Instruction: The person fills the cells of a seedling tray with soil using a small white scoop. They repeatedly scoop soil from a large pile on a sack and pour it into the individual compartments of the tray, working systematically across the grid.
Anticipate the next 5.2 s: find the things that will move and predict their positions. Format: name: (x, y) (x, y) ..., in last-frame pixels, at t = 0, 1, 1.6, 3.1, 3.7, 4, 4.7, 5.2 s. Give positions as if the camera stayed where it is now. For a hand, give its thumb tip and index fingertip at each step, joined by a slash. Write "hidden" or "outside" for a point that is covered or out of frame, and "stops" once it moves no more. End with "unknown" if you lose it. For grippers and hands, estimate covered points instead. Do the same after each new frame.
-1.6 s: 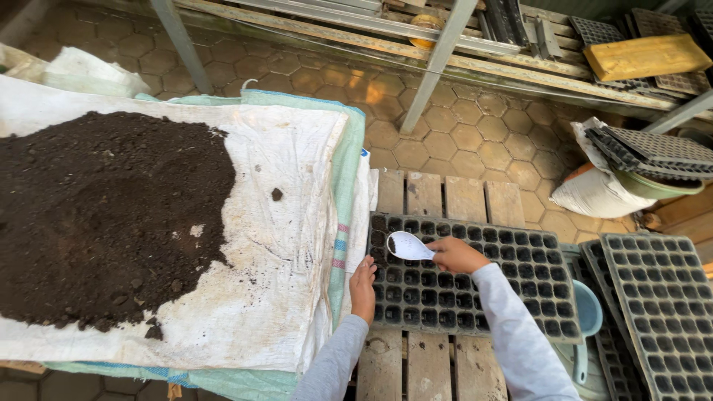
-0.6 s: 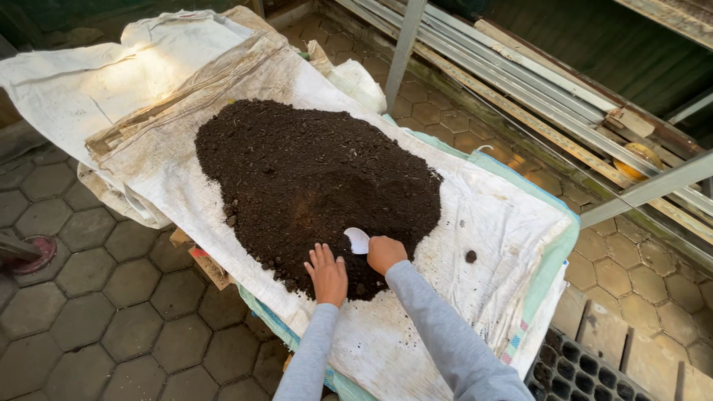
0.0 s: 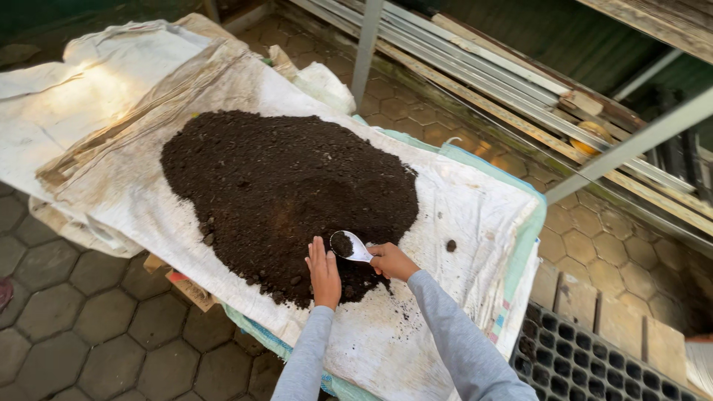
small white plastic scoop: (353, 248) (561, 396) (546, 383) (542, 381) (545, 379) (552, 372) (370, 245) (340, 245)
left hand: (330, 252)/(319, 236) (513, 389)/(511, 376) (505, 376)/(503, 367) (499, 373)/(496, 366) (502, 376)/(500, 368) (515, 368)/(514, 356) (335, 259)/(318, 247) (329, 257)/(312, 242)
right hand: (374, 261)/(362, 251) outside (571, 393)/(572, 396) (570, 392)/(570, 388) (574, 397)/(565, 385) (588, 399)/(565, 378) (392, 258)/(385, 243) (352, 255)/(350, 243)

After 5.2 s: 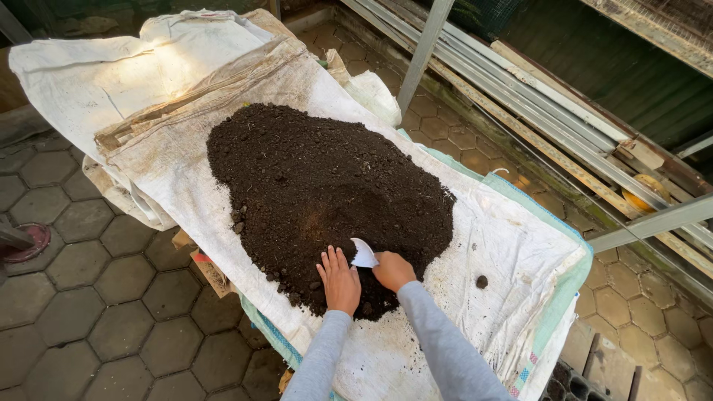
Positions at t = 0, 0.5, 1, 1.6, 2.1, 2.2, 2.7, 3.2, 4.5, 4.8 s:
small white plastic scoop: (364, 255) (361, 246) (396, 260) outside outside outside outside outside outside (464, 318)
left hand: (352, 266)/(337, 247) (344, 265)/(334, 245) (364, 265)/(357, 247) outside outside outside outside outside outside (423, 329)/(416, 309)
right hand: (376, 268)/(375, 256) (376, 261)/(373, 245) (418, 283)/(405, 267) outside outside outside outside outside outside (495, 347)/(485, 320)

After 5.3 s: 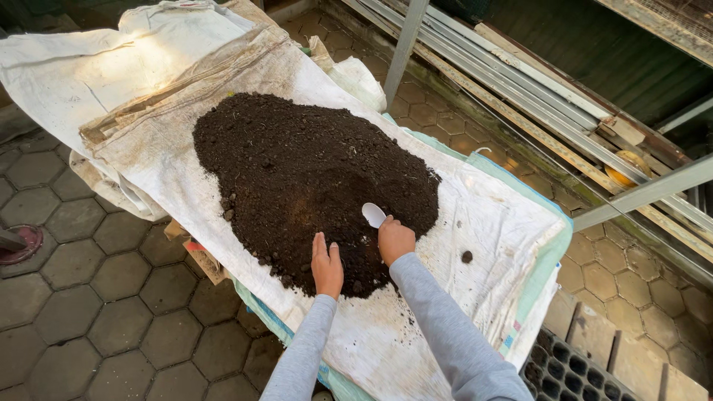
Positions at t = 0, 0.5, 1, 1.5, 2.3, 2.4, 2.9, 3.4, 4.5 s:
small white plastic scoop: (374, 216) (358, 224) (397, 249) outside outside outside outside outside outside
left hand: (333, 243)/(320, 233) (330, 234)/(323, 224) (356, 231)/(363, 221) (440, 370)/(446, 354) outside outside outside outside outside
right hand: (389, 231)/(392, 222) (371, 240)/(366, 232) (418, 272)/(407, 258) outside outside outside outside outside outside

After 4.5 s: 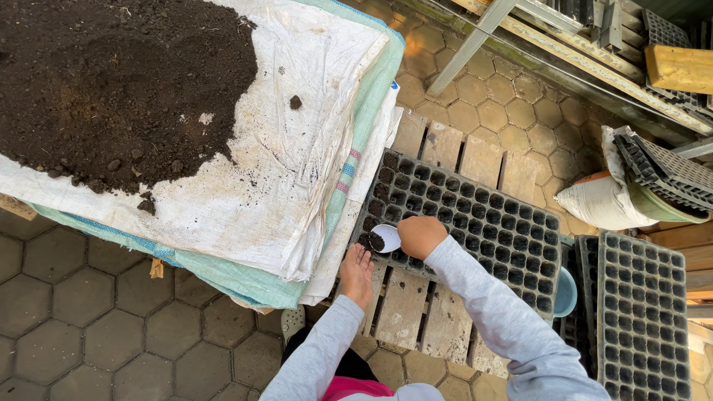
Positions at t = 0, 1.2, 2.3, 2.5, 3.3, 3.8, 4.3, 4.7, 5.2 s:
small white plastic scoop: (385, 238) (382, 217) (198, 104) (172, 87) (165, 100) (287, 133) (434, 180) (426, 176) (419, 168)
left hand: (351, 247)/(360, 244) (354, 245)/(354, 238) (170, 133)/(143, 130) (141, 122)/(111, 118) (134, 107)/(120, 100) (242, 139)/(254, 124) (390, 186)/(393, 180) (401, 184)/(399, 178) (395, 177)/(395, 175)
right hand: (409, 240)/(411, 238) (407, 226)/(400, 212) (233, 115)/(219, 99) (205, 106)/(195, 85) (195, 113)/(186, 107) (323, 153)/(306, 140) (458, 193)/(444, 183) (449, 186)/(438, 180) (438, 170)/(438, 172)

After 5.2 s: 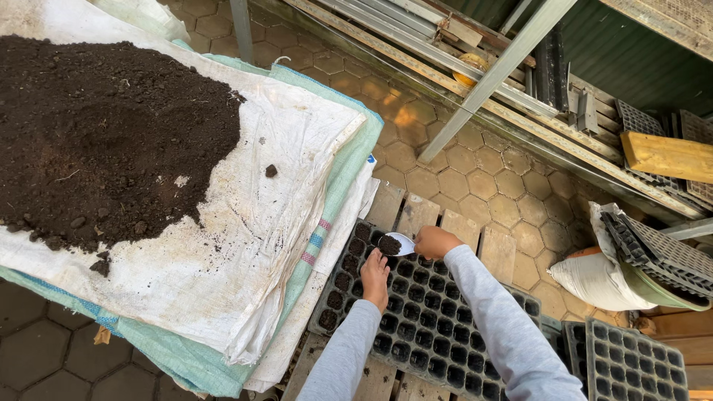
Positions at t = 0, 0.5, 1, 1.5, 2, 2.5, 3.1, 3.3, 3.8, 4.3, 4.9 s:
small white plastic scoop: (398, 245) (392, 241) (386, 237) (387, 233) (391, 232) (385, 221) (216, 167) (188, 151) (171, 169) (186, 171) (363, 241)
left hand: (374, 253)/(376, 249) (366, 251)/(373, 248) (365, 249)/(371, 247) (370, 246)/(368, 243) (366, 245)/(362, 241) (370, 236)/(368, 227) (184, 208)/(161, 202) (167, 212)/(142, 205) (165, 214)/(144, 206) (143, 184)/(140, 172) (330, 250)/(334, 233)
right hand: (417, 249)/(418, 250) (415, 241)/(421, 243) (407, 236)/(409, 235) (407, 240)/(407, 238) (412, 242)/(410, 235) (412, 234)/(403, 220) (245, 177)/(238, 162) (208, 159)/(208, 146) (191, 176)/(196, 179) (214, 185)/(206, 179) (395, 261)/(377, 245)

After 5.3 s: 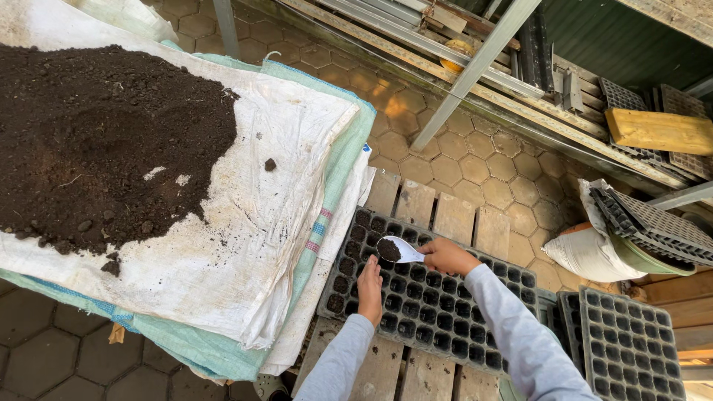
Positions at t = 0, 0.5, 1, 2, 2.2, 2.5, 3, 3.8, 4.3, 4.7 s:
small white plastic scoop: (400, 251) (392, 242) (389, 237) (389, 236) (393, 234) (397, 233) (336, 193) (150, 160) (148, 169) (190, 166)
left hand: (370, 262)/(372, 256) (367, 254)/(371, 249) (364, 252)/(373, 248) (362, 252)/(370, 249) (361, 252)/(368, 249) (361, 252)/(370, 249) (306, 211)/(304, 200) (133, 186)/(108, 181) (137, 187)/(111, 178) (139, 175)/(146, 161)
right hand: (428, 263)/(412, 255) (413, 244)/(415, 247) (413, 239)/(416, 237) (414, 241)/(414, 240) (417, 239)/(417, 238) (422, 241)/(418, 238) (365, 208)/(353, 196) (173, 163)/(172, 159) (174, 177)/(166, 169) (224, 178)/(209, 170)

